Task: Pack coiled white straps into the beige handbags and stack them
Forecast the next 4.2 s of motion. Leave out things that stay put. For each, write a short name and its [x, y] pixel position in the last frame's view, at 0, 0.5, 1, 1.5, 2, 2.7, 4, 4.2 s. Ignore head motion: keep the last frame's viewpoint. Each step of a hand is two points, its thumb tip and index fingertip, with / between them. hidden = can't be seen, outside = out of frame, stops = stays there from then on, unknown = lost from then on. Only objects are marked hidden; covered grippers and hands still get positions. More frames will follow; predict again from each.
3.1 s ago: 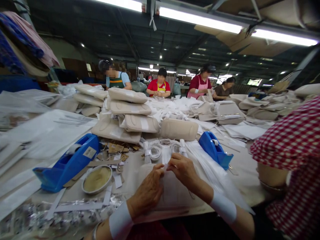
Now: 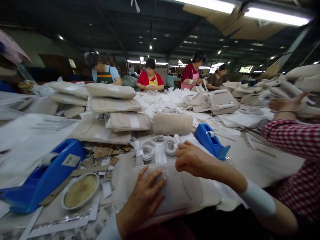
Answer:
narrow white wrapping band: [162, 163] [161, 175] [162, 175] [163, 167] [160, 162] [160, 169] stops
left hand: [161, 192]/[168, 180] [162, 192]/[168, 180] [164, 193]/[169, 181] [162, 193]/[169, 180] [156, 190]/[165, 180] [145, 177]/[135, 163] [134, 181]/[136, 161] [147, 174]/[160, 154]
right hand: [179, 167]/[181, 172] [161, 164]/[164, 167] [154, 164]/[160, 167] [159, 152]/[158, 146] [177, 156]/[182, 148] [178, 160]/[176, 155] [182, 164]/[179, 158] [187, 168]/[183, 161]

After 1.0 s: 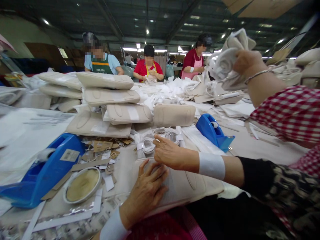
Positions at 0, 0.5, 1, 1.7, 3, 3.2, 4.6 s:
beige handbag with coiled straps: [171, 181] [170, 179] [169, 178] [166, 179] [165, 179] [172, 179] hidden
narrow white wrapping band: [164, 168] [165, 160] [162, 155] [163, 162] [163, 162] [163, 162] hidden
left hand: [166, 185]/[171, 174] [164, 185]/[172, 173] [159, 183]/[167, 173] [146, 170]/[135, 156] [135, 175]/[136, 155] [149, 168]/[161, 147] unknown
right hand: [156, 157]/[161, 160] [160, 145]/[159, 139] [179, 149]/[183, 140] [180, 153]/[178, 147] [185, 157]/[181, 150] [190, 161]/[185, 153] [191, 125]/[183, 118]

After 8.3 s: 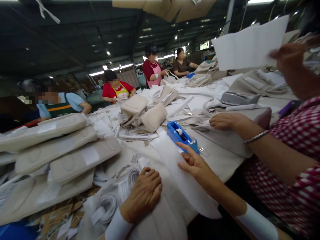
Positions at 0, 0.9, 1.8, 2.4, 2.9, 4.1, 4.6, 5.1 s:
beige handbag with coiled straps: [156, 219] [159, 213] [149, 204] [150, 201] [152, 200] [152, 219] [150, 221] [149, 223]
white foam strip: [182, 173] [185, 188] [165, 173] [169, 182] [169, 189] [178, 198] [174, 197] [171, 196]
left hand: [161, 184]/[160, 191] [162, 183]/[161, 193] [162, 191]/[157, 191] [150, 180]/[149, 190] [150, 181]/[152, 190] [159, 189]/[162, 191] unknown
right hand: [180, 165]/[178, 145] [175, 231]/[169, 205] [175, 180]/[171, 168] [166, 181]/[154, 163] [170, 192]/[155, 177] [196, 222]/[179, 214] [185, 123]/[177, 128] [174, 117]/[178, 119]

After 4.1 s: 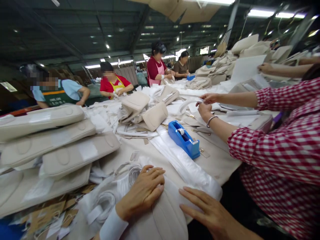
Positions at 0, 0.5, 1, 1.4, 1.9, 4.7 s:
beige handbag with coiled straps: [155, 220] [154, 222] [152, 224] [151, 226] [159, 197] hidden
white foam strip: [182, 199] [179, 198] [175, 197] [172, 196] hidden hidden
right hand: [199, 223]/[182, 214] [192, 123]/[184, 127] [181, 116]/[184, 118] [174, 202]/[178, 200] [168, 187]/[174, 185] [54, 226]/[49, 186]

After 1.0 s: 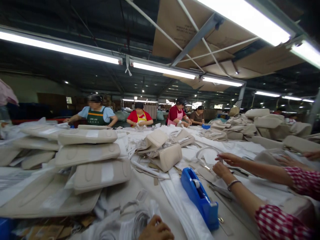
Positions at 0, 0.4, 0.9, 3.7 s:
right hand: [202, 166]/[205, 169] outside outside [115, 229]/[120, 193]

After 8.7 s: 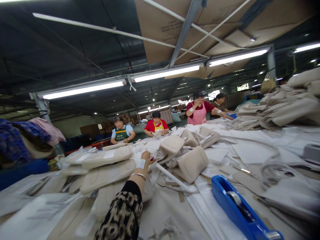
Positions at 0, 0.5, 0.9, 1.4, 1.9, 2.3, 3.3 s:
white foam strip: hidden [131, 160] outside outside hidden hidden hidden

